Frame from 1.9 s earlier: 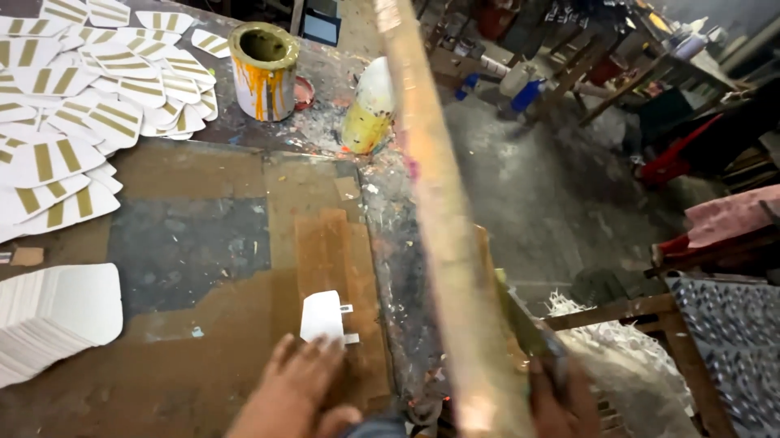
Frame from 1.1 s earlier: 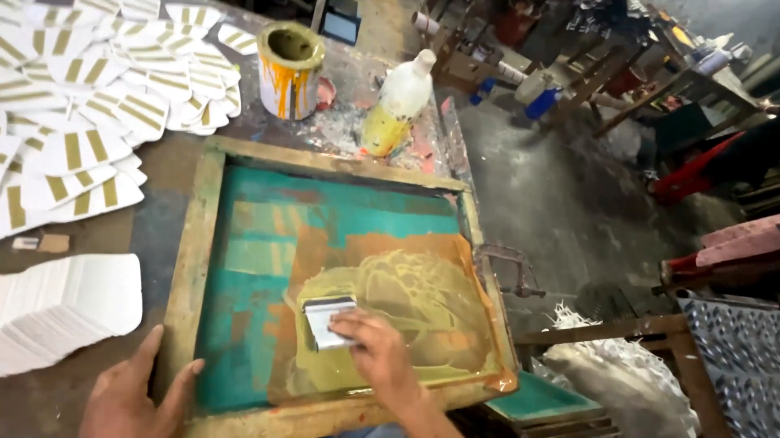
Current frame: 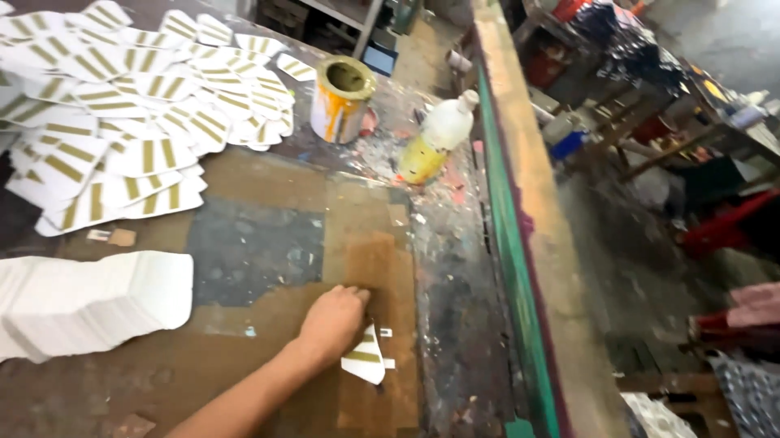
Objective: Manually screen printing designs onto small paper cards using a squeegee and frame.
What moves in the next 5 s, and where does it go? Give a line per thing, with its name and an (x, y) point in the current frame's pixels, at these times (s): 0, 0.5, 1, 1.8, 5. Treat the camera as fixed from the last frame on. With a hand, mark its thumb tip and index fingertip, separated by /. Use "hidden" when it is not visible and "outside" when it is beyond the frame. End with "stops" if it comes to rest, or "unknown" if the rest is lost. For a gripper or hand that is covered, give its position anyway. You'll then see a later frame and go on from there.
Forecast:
wooden screen printing frame: hidden hidden (504, 249) (503, 280) hidden
small squeegee: hidden hidden (579, 373) (584, 387) hidden
small white paper card: hidden hidden (273, 309) (368, 339) (264, 129)
left hand: (357, 310)/(356, 304) (268, 368)/(224, 322) (321, 398)/(292, 334) outside/(388, 367) (405, 427)/(389, 355)

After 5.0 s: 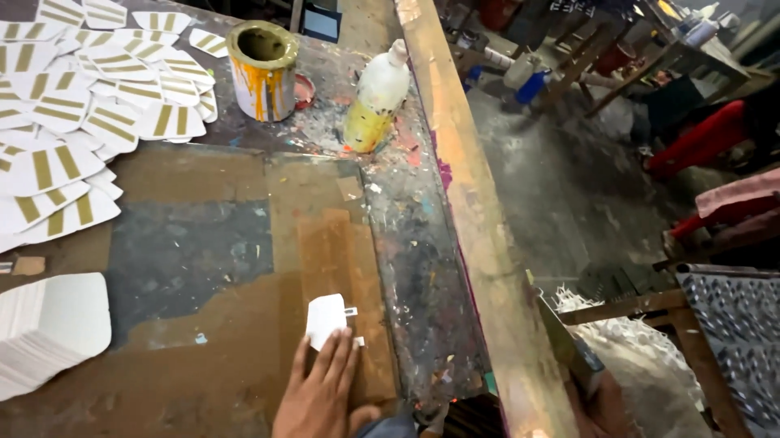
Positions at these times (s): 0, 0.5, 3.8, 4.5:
wooden screen printing frame: hidden (328, 270) hidden (460, 242)
small squeegee: hidden (369, 364) hidden (542, 329)
small white paper card: hidden hidden (337, 316) (323, 332)
left hand: (375, 404)/(350, 337) (136, 349)/(147, 319) (371, 406)/(348, 335) (359, 429)/(342, 353)

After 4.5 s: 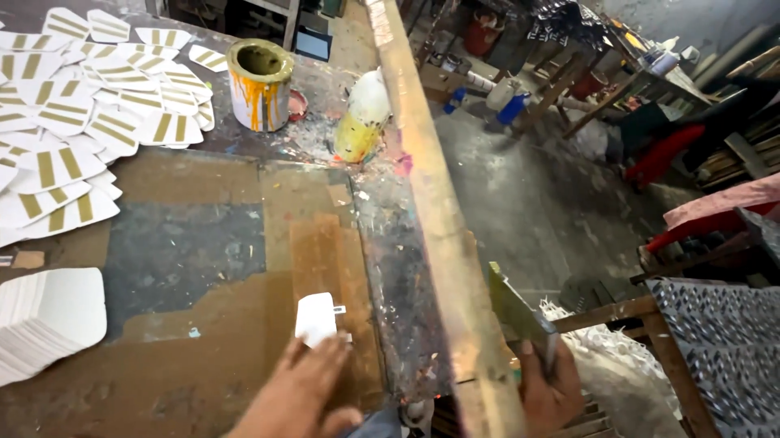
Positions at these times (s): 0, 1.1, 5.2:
wooden screen printing frame: (445, 237) (304, 282) hidden
small squeegee: (522, 316) (354, 321) hidden
left hand: (351, 410)/(334, 340) (130, 333)/(134, 314) (311, 376)/(294, 306)
right hand: (524, 351)/(535, 332) (362, 334)/(369, 316) unknown

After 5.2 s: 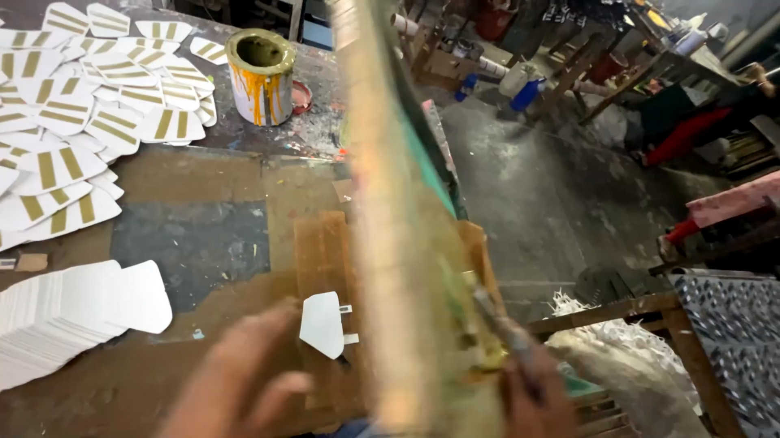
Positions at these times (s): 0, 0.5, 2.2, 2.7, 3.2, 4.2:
wooden screen printing frame: hidden (313, 281) hidden hidden (438, 227) (317, 277)
small squeegee: hidden (361, 373) hidden hidden (530, 336) (317, 386)
small white paper card: (322, 324) hidden (55, 49) hidden hidden hidden
small white paper card: (138, 297) (138, 297) (106, 282) (282, 302) (319, 317) hidden
left hand: (302, 387)/(285, 314) (157, 371)/(116, 342) (184, 283)/(141, 256) (339, 368)/(309, 309) (344, 406)/(321, 334) (170, 362)/(129, 327)

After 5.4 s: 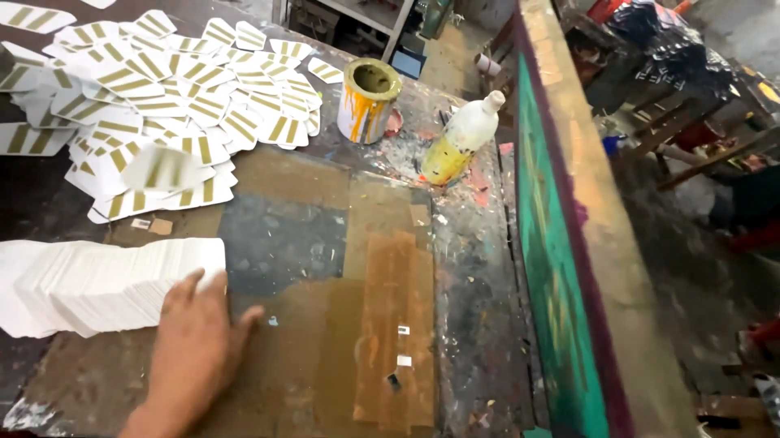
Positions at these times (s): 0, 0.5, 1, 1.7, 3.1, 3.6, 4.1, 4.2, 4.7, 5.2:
wooden screen printing frame: hidden hidden hidden (387, 305) hidden hidden (530, 274) (499, 265) (528, 270) (448, 271)
small squeegee: hidden hidden hidden (385, 337) hidden hidden (617, 401) (602, 391) (620, 391) (530, 381)
small white paper card: (161, 169) (184, 163) stops
small white paper card: (199, 265) (366, 312) (404, 338) hidden (232, 159) (234, 152) stops
small white paper card: hidden hidden hidden hidden (210, 252) (377, 313) (407, 343) (417, 344) (399, 318) hidden
left hand: (259, 313)/(230, 277) (400, 385)/(386, 321) (410, 422)/(397, 346) (255, 345)/(226, 305) (269, 288)/(240, 259) (409, 392)/(393, 329) (422, 417)/(410, 346) (421, 395)/(405, 325) (428, 402)/(418, 332) (318, 354)/(318, 288)

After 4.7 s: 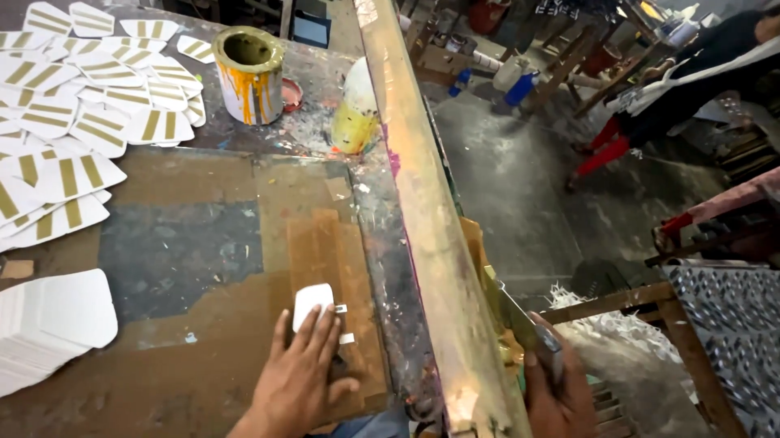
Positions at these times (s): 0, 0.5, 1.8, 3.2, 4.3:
wooden screen printing frame: (429, 231) (339, 254) (301, 288) hidden hidden
small squeegee: (526, 326) (450, 338) (294, 327) hidden hidden
small white paper card: (313, 311) hidden hidden (122, 107) (129, 91)
small white paper card: hidden hidden hidden (46, 296) (308, 322)
left hand: (358, 386)/(337, 319) (184, 387)/(186, 311) (158, 383)/(110, 349) (141, 288)/(100, 266) (340, 422)/(316, 347)
right hand: (528, 355)/(538, 323) (468, 368)/(481, 342) (326, 361)/(298, 337) unknown

